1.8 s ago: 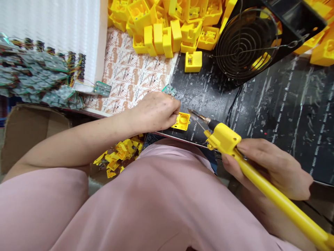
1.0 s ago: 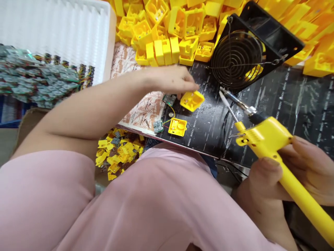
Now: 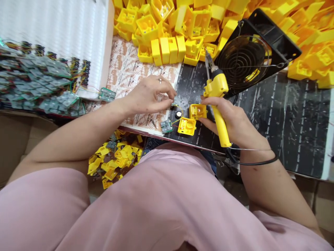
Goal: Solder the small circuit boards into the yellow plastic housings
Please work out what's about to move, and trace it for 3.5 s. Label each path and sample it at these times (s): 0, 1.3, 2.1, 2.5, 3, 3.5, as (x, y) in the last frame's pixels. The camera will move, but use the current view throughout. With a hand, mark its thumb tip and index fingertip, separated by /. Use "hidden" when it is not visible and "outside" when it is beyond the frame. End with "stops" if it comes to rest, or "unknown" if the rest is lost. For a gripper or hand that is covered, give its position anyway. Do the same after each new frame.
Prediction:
yellow soldering gun: (218, 106) (253, 146) (257, 144) (259, 143) (259, 144) (251, 146)
small green circuit board with wires: (176, 104) hidden hidden (177, 111) hidden hidden
left hand: (171, 99)/(172, 103) (184, 106)/(183, 107) (182, 107)/(181, 108) (181, 98)/(180, 97) (182, 106)/(180, 109) (182, 113)/(179, 116)
right hand: (201, 118)/(198, 104) (228, 137)/(251, 123) unknown

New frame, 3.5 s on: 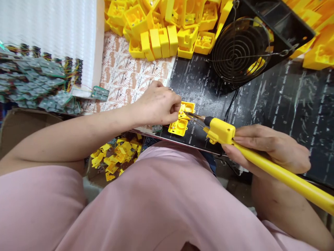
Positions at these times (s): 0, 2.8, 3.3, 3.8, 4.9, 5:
yellow soldering gun: (243, 150) (265, 150) (268, 143) (263, 141) (218, 127) (218, 128)
yellow plastic housing: (173, 40) (173, 40) (170, 44) (202, 130) (200, 130) (200, 132)
yellow plastic housing: hidden hidden hidden (177, 109) (179, 125) (183, 124)
left hand: (174, 112)/(173, 114) (135, 132)/(143, 137) (172, 58)/(166, 37) (181, 121)/(188, 97) (176, 126)/(186, 119) (180, 128)/(189, 115)
right hand: (217, 141)/(228, 146) (243, 140)/(270, 125) (253, 133)/(278, 124) (228, 146)/(252, 122) (194, 137)/(197, 124) (193, 135)/(197, 121)

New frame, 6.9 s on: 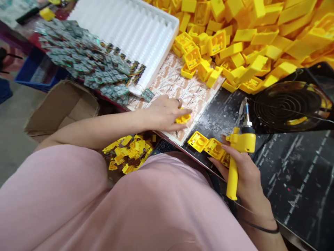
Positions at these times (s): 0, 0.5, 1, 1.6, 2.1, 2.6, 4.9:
yellow soldering gun: (236, 155) (254, 162) (250, 158) (256, 150) (254, 161) (294, 186) (245, 181)
yellow plastic housing: (226, 159) (234, 164) (227, 162) stops
yellow plastic housing: (183, 118) (188, 133) stops
small green circuit board with wires: (148, 95) (150, 90) (153, 83) (212, 139) (173, 134) hidden (170, 134)
left hand: (185, 126)/(187, 111) (172, 114)/(176, 99) (160, 83)/(156, 77) (202, 137)/(211, 126) (200, 125)/(201, 130) (178, 130)/(178, 132) (179, 127)/(179, 128)
right hand: (212, 156)/(222, 143) (219, 161)/(241, 147) (229, 154)/(243, 143) (212, 143)/(235, 139) (222, 163)/(250, 139) (312, 189)/(305, 158) (222, 168)/(246, 157)

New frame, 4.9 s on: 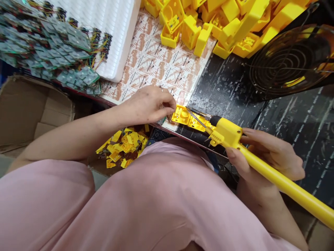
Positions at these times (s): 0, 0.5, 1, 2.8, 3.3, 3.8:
yellow soldering gun: (248, 156) (255, 161) hidden (237, 159) (251, 162) hidden
right hand: (221, 146)/(250, 131) (227, 148)/(257, 135) unknown

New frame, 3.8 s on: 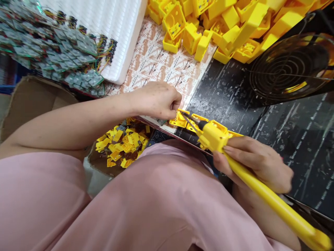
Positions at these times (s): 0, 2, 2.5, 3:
left hand: (171, 111)/(170, 111) (97, 9)/(99, 26) (117, 57)/(116, 63) (173, 61)/(159, 66)

